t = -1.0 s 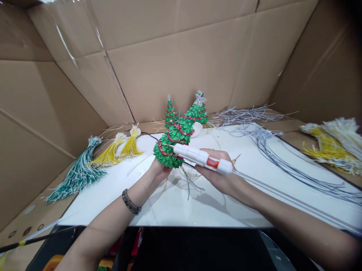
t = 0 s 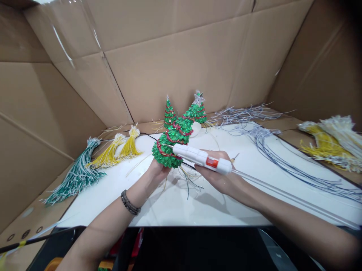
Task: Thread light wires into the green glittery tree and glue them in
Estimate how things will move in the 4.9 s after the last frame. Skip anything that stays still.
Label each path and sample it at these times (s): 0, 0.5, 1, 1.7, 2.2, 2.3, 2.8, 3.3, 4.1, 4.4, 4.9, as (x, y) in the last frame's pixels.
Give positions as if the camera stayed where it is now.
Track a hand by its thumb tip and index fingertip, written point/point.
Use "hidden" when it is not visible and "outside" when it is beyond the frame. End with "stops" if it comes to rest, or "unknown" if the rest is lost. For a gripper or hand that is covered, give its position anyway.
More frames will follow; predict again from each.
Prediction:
green glittery Christmas tree with red garland: (175, 139) (175, 138) (175, 137) (170, 136) (182, 147) (188, 151) (195, 157) (194, 158) (197, 153) (200, 149) (199, 152)
white hot glue gun: (200, 157) (200, 157) (220, 139) (200, 130) (192, 127) stops
left hand: (172, 143)/(174, 141) (171, 142)/(174, 139) (168, 142)/(170, 141) (164, 142)/(163, 141) (180, 149)/(179, 142) (189, 158)/(185, 145) (199, 167)/(194, 157) (191, 162)/(190, 152) (189, 164)/(188, 166) (176, 153)/(176, 155) (185, 157)/(177, 170)
right hand: (196, 163)/(205, 169) (196, 164)/(205, 170) (204, 146)/(205, 149) (189, 128)/(187, 121) (198, 125)/(191, 121) (202, 128)/(198, 129) (215, 136)/(209, 137) (213, 139)/(209, 138) (216, 133)/(211, 135) (220, 130)/(215, 133) (213, 130)/(208, 136)

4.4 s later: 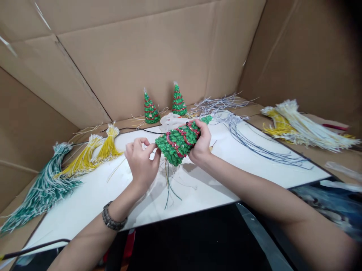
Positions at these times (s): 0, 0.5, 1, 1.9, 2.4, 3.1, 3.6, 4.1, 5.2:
green glittery Christmas tree with red garland: (180, 142) (179, 145) (178, 146) (169, 145) (167, 145) stops
left hand: (158, 149)/(157, 151) (166, 152)/(159, 166) (169, 154)/(168, 164) (168, 152)/(165, 148) (163, 150)/(162, 147) (166, 151)/(163, 145) (165, 150)/(164, 146) (167, 151)/(165, 146) (166, 150)/(162, 144)
right hand: (196, 120)/(192, 124) (191, 122)/(187, 128) (188, 123)/(186, 129) (178, 122)/(179, 126) (164, 138)/(180, 129) (164, 142)/(180, 129) (166, 143)/(179, 127) (165, 144)/(179, 128) (171, 141)/(178, 130)

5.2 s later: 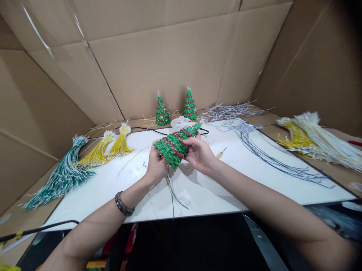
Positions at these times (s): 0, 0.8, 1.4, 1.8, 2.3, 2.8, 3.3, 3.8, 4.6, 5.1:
green glittery Christmas tree with red garland: (176, 145) (170, 144) (173, 147) (172, 147) (172, 147) (171, 146) (171, 147) (208, 123) (203, 148) (204, 155)
thin yellow light wire: (128, 162) (128, 162) (128, 162) (128, 162) (128, 162) (128, 162) (128, 162) (128, 162) (134, 153) (143, 136)
left hand: (176, 152)/(172, 145) (169, 149)/(159, 138) (168, 150)/(158, 142) (172, 152)/(158, 142) (171, 149)/(157, 142) (168, 150)/(158, 140) (168, 149)/(159, 139) (174, 151)/(172, 158) (140, 148)/(141, 150) (145, 130)/(146, 137)
right hand: (182, 143)/(190, 133) (173, 153)/(187, 116) (174, 154)/(186, 125) (172, 153)/(184, 128) (171, 153)/(183, 130) (179, 150)/(185, 123) (178, 144)/(186, 124) (228, 96)/(213, 105) (216, 117)/(196, 123) (213, 126)/(195, 131)

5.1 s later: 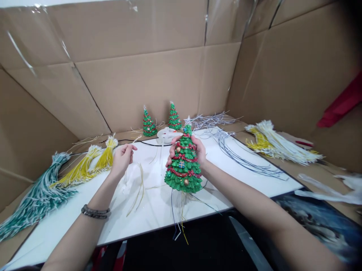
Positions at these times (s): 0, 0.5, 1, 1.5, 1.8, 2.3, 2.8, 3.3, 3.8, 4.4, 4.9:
green glittery Christmas tree with red garland: (184, 163) (180, 162) (179, 161) (178, 158) (177, 160) (177, 160) (177, 160) stops
thin yellow light wire: (130, 149) (131, 144) (139, 144) (125, 165) (123, 188) (144, 199) (143, 200) (147, 199) (144, 198) stops
left hand: (132, 143)/(133, 149) (136, 141)/(139, 145) (142, 146)/(148, 154) (154, 157)/(159, 158) (158, 166)/(164, 164) (165, 175)/(171, 169) (164, 175)/(172, 171) (163, 176)/(173, 172) (170, 172)/(169, 165) (168, 171)/(167, 173) (168, 171)/(168, 172)
right hand: (190, 137)/(176, 142) (184, 137)/(173, 143) (183, 138)/(172, 142) (181, 137)/(176, 141) (180, 137)/(175, 141) (180, 137)/(174, 142) (179, 138)/(173, 143) (178, 139)/(172, 143) stops

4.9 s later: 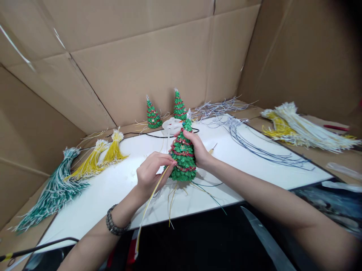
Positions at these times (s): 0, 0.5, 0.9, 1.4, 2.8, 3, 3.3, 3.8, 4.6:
green glittery Christmas tree with red garland: (183, 154) (182, 155) (183, 154) (186, 145) (178, 153) (179, 150) (181, 150) (190, 141) (189, 143)
thin yellow light wire: (152, 196) (162, 187) (147, 178) (164, 165) hidden hidden hidden hidden hidden
left hand: (176, 164)/(176, 165) (180, 169)/(178, 162) (174, 166)/(171, 165) (162, 150)/(161, 153) (179, 161)/(164, 168) (178, 159)/(163, 166) (179, 162)/(167, 165) (168, 155)/(166, 155) (152, 151)/(149, 151)
right hand: (182, 131)/(177, 136) (182, 130)/(177, 137) (184, 129)/(178, 136) (200, 122)/(191, 131) (192, 129)/(184, 132) (196, 127)/(185, 131) (198, 126)/(188, 129) (210, 118)/(197, 123) (211, 118)/(198, 122)

